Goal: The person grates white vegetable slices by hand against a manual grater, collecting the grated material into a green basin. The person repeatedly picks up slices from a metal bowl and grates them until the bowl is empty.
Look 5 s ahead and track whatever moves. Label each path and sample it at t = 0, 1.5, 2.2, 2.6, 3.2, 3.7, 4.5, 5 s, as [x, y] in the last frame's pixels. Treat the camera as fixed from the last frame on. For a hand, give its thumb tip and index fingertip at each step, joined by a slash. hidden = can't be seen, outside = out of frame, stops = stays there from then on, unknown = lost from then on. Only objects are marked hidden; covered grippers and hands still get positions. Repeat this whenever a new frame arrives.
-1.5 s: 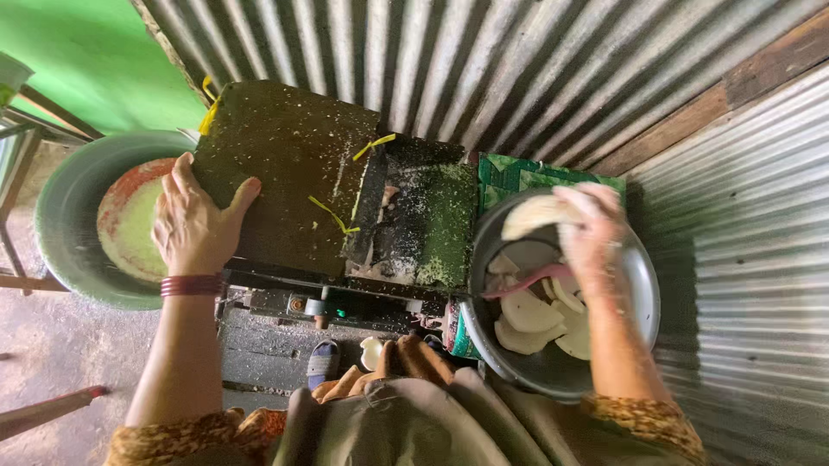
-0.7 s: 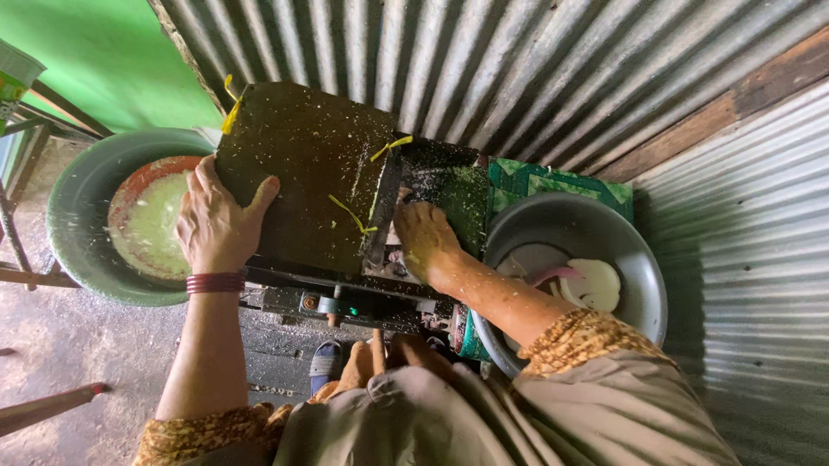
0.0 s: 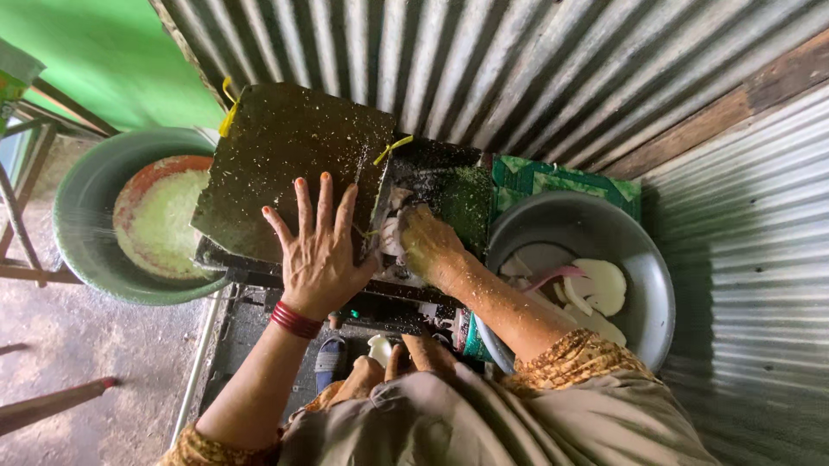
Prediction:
small white vegetable slice: hidden hidden hidden hidden [526, 217] [548, 254] [388, 238] [389, 235]
right hand: [409, 249]/[408, 234] [411, 248]/[408, 248] [406, 250]/[409, 250] [403, 252]/[403, 251] [510, 216]/[508, 205] [537, 242]/[540, 233] [390, 252]/[385, 244] [400, 241]/[387, 235]

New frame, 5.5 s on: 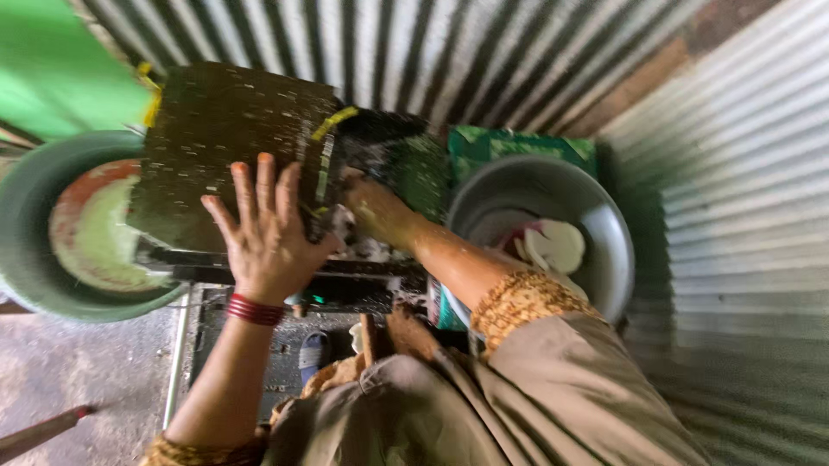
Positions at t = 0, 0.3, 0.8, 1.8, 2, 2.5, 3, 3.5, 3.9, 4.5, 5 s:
handful of white vegetable slices: hidden hidden [517, 247] [360, 210] [354, 210] [348, 214] [354, 225] [354, 210] [353, 222] stops
left hand: [340, 231]/[287, 162] [337, 234]/[286, 159] [338, 231]/[291, 155] [339, 242]/[288, 167] [340, 240]/[288, 165] [343, 238]/[289, 165] [340, 240]/[288, 167] [340, 242]/[289, 169] [340, 237]/[290, 167] [337, 243]/[290, 171] [339, 248]/[290, 170]
right hand: [351, 208]/[341, 202] [486, 212]/[488, 210] [513, 268]/[519, 239] [366, 218]/[363, 169] [356, 225]/[355, 175] [353, 230]/[351, 184] [353, 260]/[354, 207] [361, 241]/[369, 181] [359, 239]/[355, 185] [364, 242]/[358, 197] [358, 243]/[352, 217]

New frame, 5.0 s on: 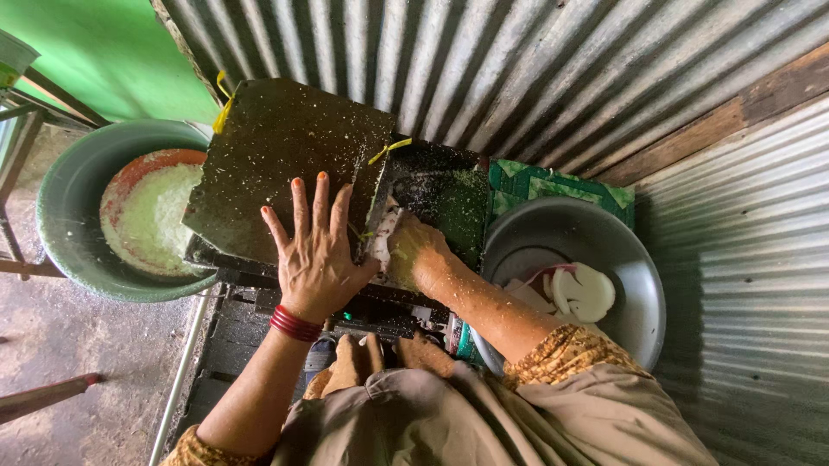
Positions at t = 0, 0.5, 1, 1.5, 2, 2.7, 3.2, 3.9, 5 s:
left hand: [376, 264]/[343, 183] [376, 266]/[340, 188] [375, 266]/[341, 187] [379, 266]/[342, 188] [381, 262]/[344, 184] [377, 256]/[343, 180] [378, 259]/[343, 182] [376, 258]/[343, 181] [265, 179]/[197, 153]
right hand: [388, 258]/[386, 232] [424, 246]/[421, 234] [422, 246]/[409, 220] [411, 243]/[403, 227] [400, 254]/[402, 238] [396, 257]/[399, 243] [394, 256]/[393, 250] [400, 248]/[403, 247] [576, 281]/[606, 254]

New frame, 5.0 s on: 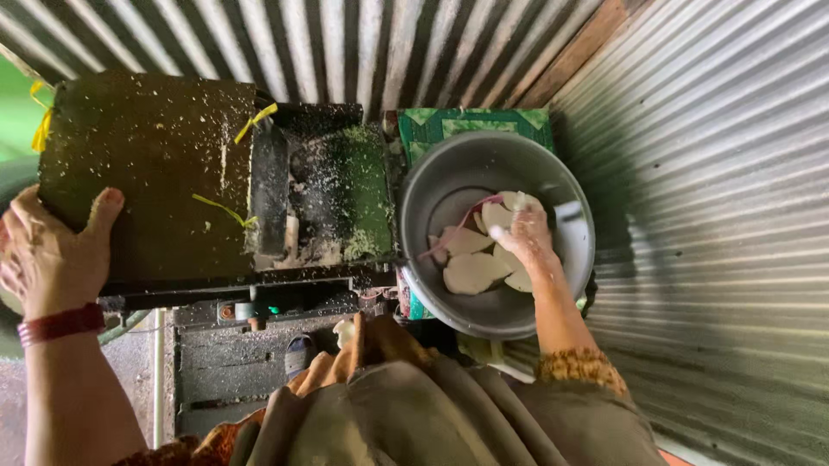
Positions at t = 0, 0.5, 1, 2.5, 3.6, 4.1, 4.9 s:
pointed white vegetable slice: hidden [448, 236] [348, 195] [281, 209] [279, 215] [276, 218] [270, 226]
left hand: [118, 201]/[26, 193] [265, 236]/[202, 156] [268, 245]/[206, 167] [267, 246]/[201, 175] [267, 257]/[198, 178] [266, 253]/[200, 178] [269, 249]/[201, 178]
right hand: [491, 219]/[511, 186] [458, 244]/[458, 217] [399, 180]/[383, 167] [312, 218]/[306, 201] [317, 223]/[318, 217] [301, 223]/[309, 217] [309, 236]/[304, 228]

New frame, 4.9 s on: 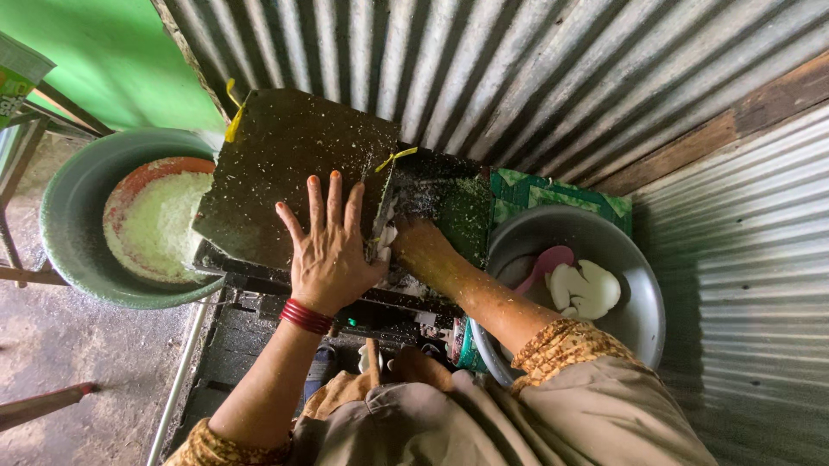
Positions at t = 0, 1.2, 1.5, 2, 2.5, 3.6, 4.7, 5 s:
white vegetable wedge: hidden [499, 300] [480, 258] [401, 253] [401, 253] [401, 253] [394, 264] [395, 267]
large curved white vegetable slice: [584, 289] [584, 289] [584, 289] [579, 274] [578, 250] [393, 222] [390, 231] [391, 230]
left hand: [385, 258]/[353, 182] [383, 249]/[350, 170] [383, 241]/[349, 166] [375, 248]/[349, 166] [387, 244]/[352, 169] [384, 257]/[351, 180] stops
right hand: [404, 252]/[400, 243] [491, 309]/[494, 271] [487, 272]/[490, 234] [584, 276]/[596, 272] [588, 273]/[599, 247] [425, 238]/[414, 210] [393, 252]/[397, 206] [394, 248]/[398, 207]

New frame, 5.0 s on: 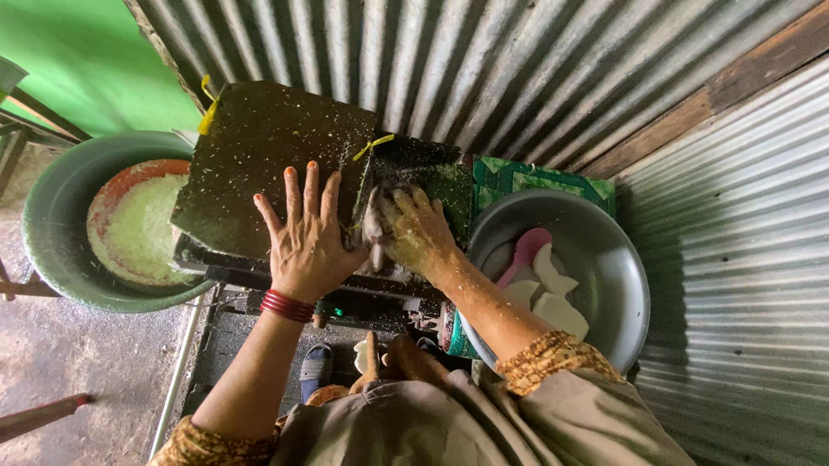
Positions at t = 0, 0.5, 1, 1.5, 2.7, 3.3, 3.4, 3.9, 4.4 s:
large curved white vegetable slice: [373, 220] [368, 233] [373, 230] [368, 231] [370, 230] [380, 227] [379, 228] [375, 232] [385, 234]
right hand: [379, 238]/[380, 197] [378, 244]/[376, 204] [385, 248]/[387, 193] [380, 241]/[387, 195] [372, 238]/[379, 195] [389, 258]/[384, 199] [389, 257]/[382, 198] [390, 254]/[380, 200] [399, 262]/[394, 208]

